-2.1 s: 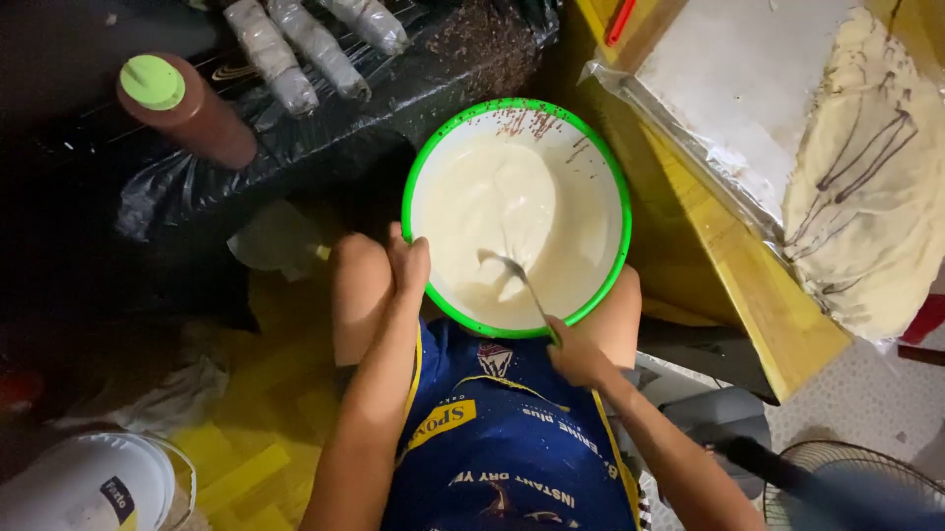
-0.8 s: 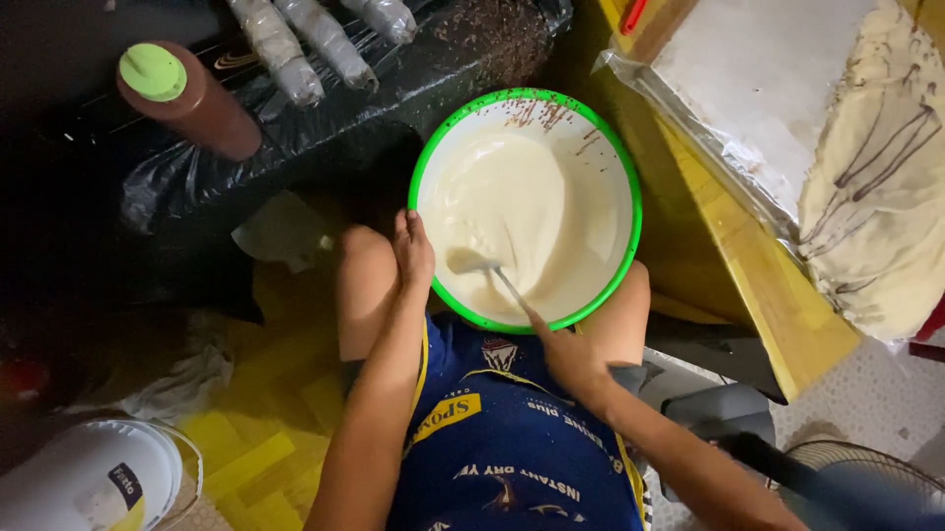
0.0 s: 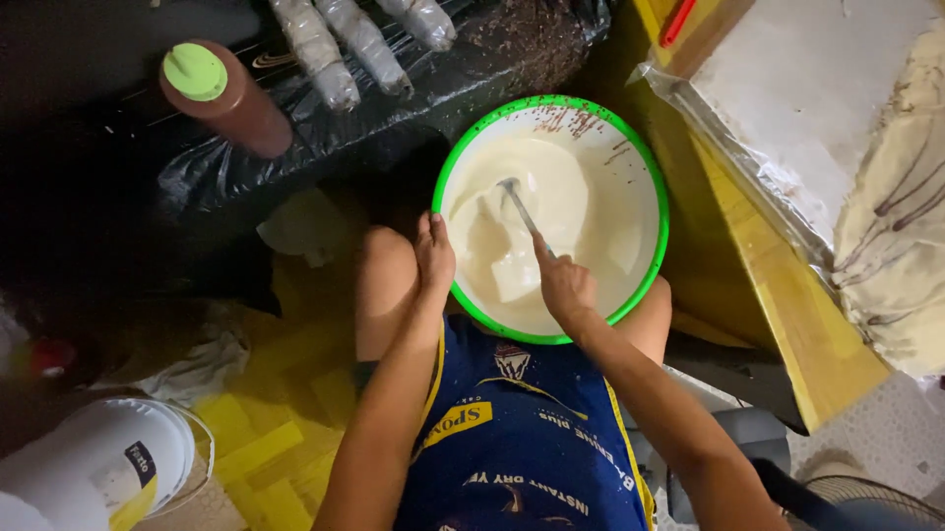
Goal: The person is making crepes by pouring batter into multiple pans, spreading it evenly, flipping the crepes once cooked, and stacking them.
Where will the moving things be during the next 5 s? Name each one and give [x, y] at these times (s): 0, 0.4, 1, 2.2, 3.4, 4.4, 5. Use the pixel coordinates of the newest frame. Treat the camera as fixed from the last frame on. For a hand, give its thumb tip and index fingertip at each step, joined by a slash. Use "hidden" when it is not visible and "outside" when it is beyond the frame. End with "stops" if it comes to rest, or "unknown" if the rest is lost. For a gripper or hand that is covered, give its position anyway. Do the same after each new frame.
white bowl with green rim: [549, 218] [549, 217] [548, 219] [548, 217] [551, 222] [554, 217] [587, 234]
metal ladle with blue-green handle: [532, 227] [601, 222] [544, 316] [578, 229] [563, 256] [601, 295] [581, 284]
left hand: [438, 215]/[436, 209] [438, 213]/[435, 208] [437, 215]/[435, 209] [437, 215]/[434, 209] [439, 217]/[435, 212] [443, 213]/[433, 206] [528, 325]/[571, 301]
right hand: [557, 272]/[535, 233] [620, 273]/[606, 236] [564, 365]/[554, 329] [575, 281]/[580, 246] [593, 302]/[570, 268] [606, 315]/[633, 282] [589, 349]/[601, 304]

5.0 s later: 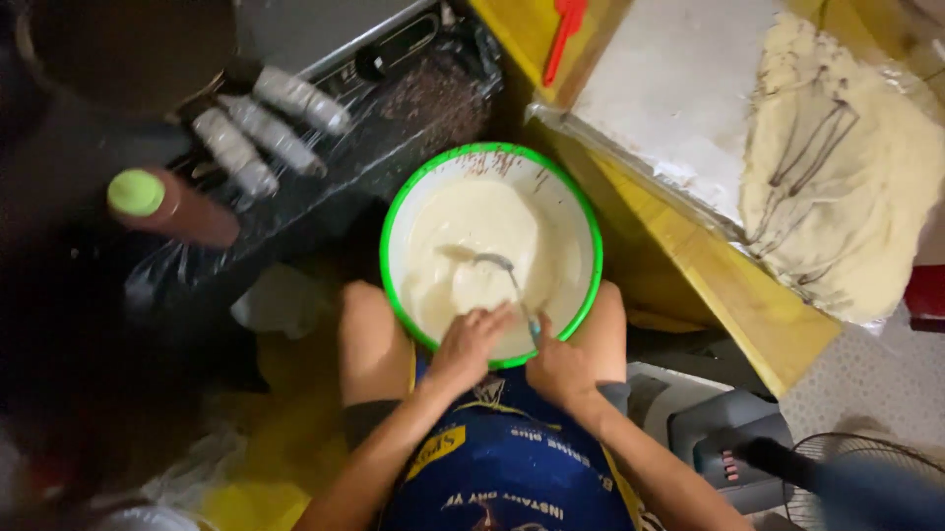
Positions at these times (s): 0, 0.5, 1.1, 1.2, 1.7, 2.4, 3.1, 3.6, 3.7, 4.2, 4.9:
white bowl with green rim: [492, 254] [492, 254] [492, 238] [480, 220] [476, 245] [472, 246] [479, 240] [472, 244] stops
metal ladle with blue-green handle: [521, 301] [485, 324] [421, 311] [412, 293] [404, 301] [401, 298] [405, 295] [395, 295] [399, 294] [423, 283] [427, 289]
pink spatula: hidden outside outside outside [484, 211] [482, 161] [545, 335] [416, 330] [426, 326] [516, 296] [540, 294]
left hand: [480, 349]/[512, 318] [491, 350]/[498, 340] [425, 310]/[428, 313] [419, 305]/[405, 287] [400, 288]/[368, 263] [399, 277]/[379, 256] [405, 270]/[375, 241] [396, 263]/[366, 243] [402, 260]/[371, 240] [418, 268]/[419, 282] [397, 273]/[403, 284]
right hand: [540, 360]/[545, 316] [517, 241]/[522, 258] [490, 2]/outside outside [539, 225]/[533, 215] [518, 163]/[498, 152] [560, 335]/[569, 336] [432, 335]/[444, 350] [449, 334]/[459, 342] [542, 316]/[533, 304] [577, 313]/[547, 297]

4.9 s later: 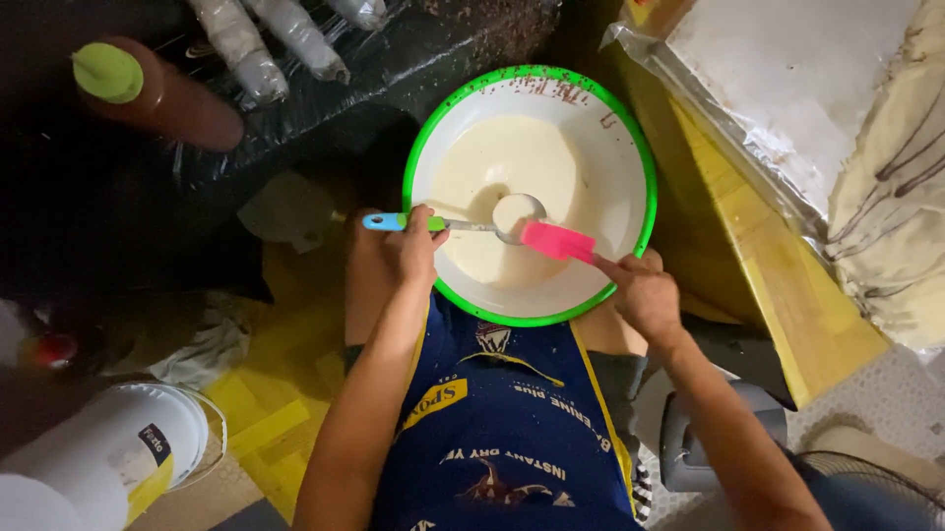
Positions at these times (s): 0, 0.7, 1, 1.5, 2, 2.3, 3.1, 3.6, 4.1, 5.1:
metal ladle with blue-green handle: [456, 224] [450, 225] [458, 263] [480, 289] [482, 291] [484, 296] [491, 294] [478, 262] [461, 201] [480, 215]
pink spatula: [585, 254] [619, 242] [565, 119] [488, 144] [472, 131] [470, 176] [429, 145] [615, 243] [495, 306] [568, 228]
left hand: [426, 201]/[430, 213] [428, 212]/[427, 217] [461, 270]/[451, 263] [490, 326]/[487, 304] [494, 327]/[493, 305] [494, 337]/[497, 313] [501, 337]/[502, 312] [485, 307]/[495, 275] [471, 235]/[471, 212] [464, 229]/[455, 220]
right hand: [618, 280]/[589, 256] [642, 262]/[644, 257] [589, 152]/[581, 131] [502, 150]/[492, 148] [484, 149]/[472, 147] [490, 148]/[482, 148] [446, 135]/[445, 131] [616, 253]/[620, 257] [499, 307]/[503, 318] [588, 255]/[570, 232]

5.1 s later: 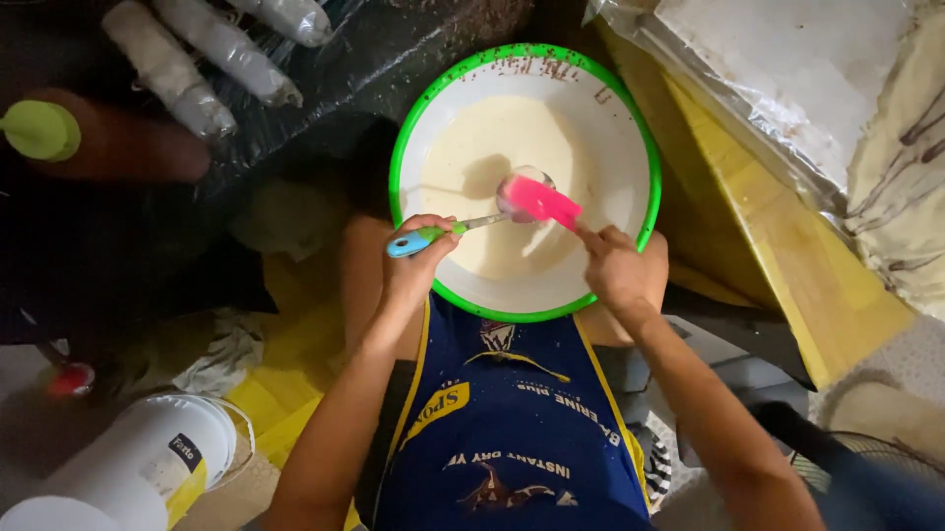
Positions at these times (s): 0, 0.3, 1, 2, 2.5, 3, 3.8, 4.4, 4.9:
metal ladle with blue-green handle: [472, 223] [472, 225] [463, 228] [475, 252] [458, 247] [432, 230] [456, 237] [461, 240] [483, 266]
pink spatula: [571, 221] [624, 226] [572, 216] [576, 175] [630, 194] [503, 286] [616, 237] [633, 223] outside
left hand: [457, 239]/[447, 230] [454, 244]/[445, 236] [444, 247]/[433, 242] [464, 276]/[460, 266] [456, 271]/[449, 262] [432, 256]/[424, 244] [438, 259]/[433, 255] [451, 265]/[445, 258] [497, 311]/[493, 287]
right hand: [594, 249]/[574, 226] [649, 254]/[622, 229] [594, 240]/[581, 224] [584, 193]/[578, 170] [628, 204]/[629, 200] [509, 287]/[513, 295] [636, 266]/[612, 245] [642, 265]/[641, 255] outside

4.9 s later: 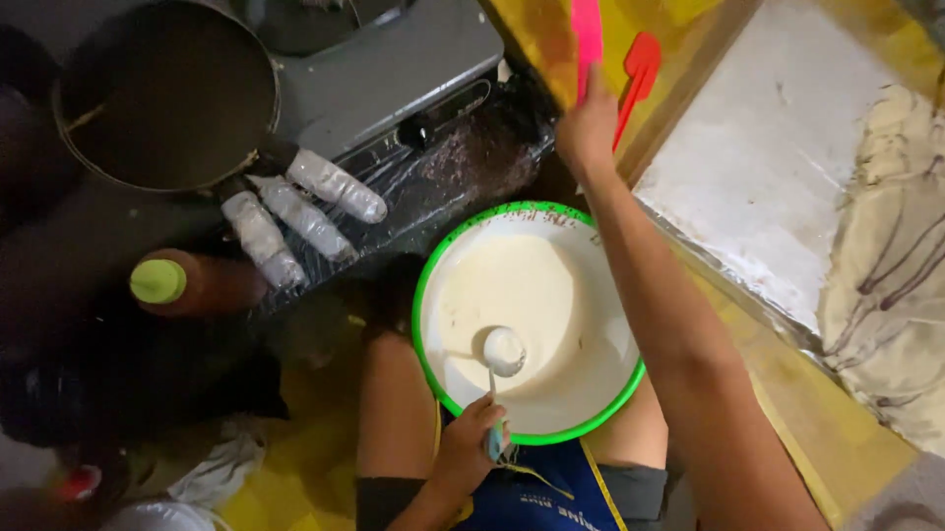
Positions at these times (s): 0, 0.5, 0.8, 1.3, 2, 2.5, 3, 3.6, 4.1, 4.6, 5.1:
white bowl with green rim: [532, 322] [532, 322] [530, 315] [527, 302] [525, 308] [524, 343] stops
metal ladle with blue-green handle: [493, 392] [523, 396] [561, 375] [537, 295] [558, 413] [532, 341] [581, 324] [547, 396] [518, 374] [582, 381] [594, 406]
pink spatula: [588, 59] [577, 143] stops
left hand: [506, 438]/[503, 413] [519, 437]/[529, 390] [447, 340]/[418, 314] [424, 302]/[416, 296] [423, 301]/[416, 294] [423, 364]/[401, 323] [420, 382]/[396, 351] [422, 380]/[397, 351] stops
right hand: [585, 115]/[595, 67] [535, 413]/[534, 434] [580, 410]/[586, 394] [557, 343]/[553, 311] [610, 468]/[589, 436] [568, 381]/[548, 348] [607, 375]/[597, 335] [585, 440]/[575, 425] [545, 410]/[549, 388] [610, 437]/[602, 394] [604, 423]/[603, 401]

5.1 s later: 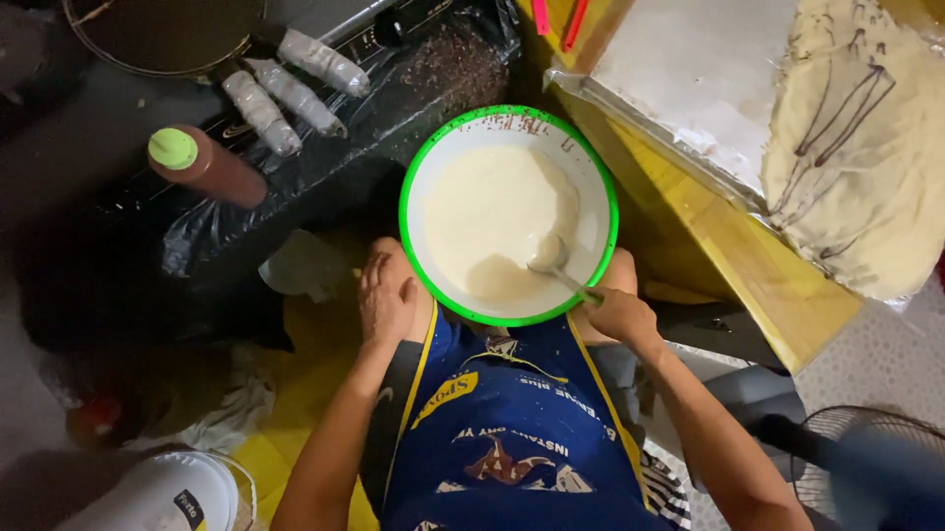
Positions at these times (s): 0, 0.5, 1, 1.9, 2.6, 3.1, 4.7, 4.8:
metal ladle with blue-green handle: [574, 285] [567, 288] [561, 298] [566, 309] stops
black frying pan with wrapped handle: [165, 22] [165, 22] [165, 22] outside [859, 456] [784, 281] outside outside
left hand: [413, 283]/[390, 258] [414, 285]/[391, 257] [417, 288]/[392, 259] [410, 288]/[387, 258] [509, 268]/[503, 231] [632, 307]/[602, 234] [368, 431]/[363, 417] [372, 391]/[368, 380]
right hand: [587, 306]/[586, 293] [598, 311]/[586, 302] [573, 292]/[592, 279] [377, 79]/[380, 88] outside [893, 466]/[888, 432] [434, 83]/[448, 75] [421, 85]/[438, 88]

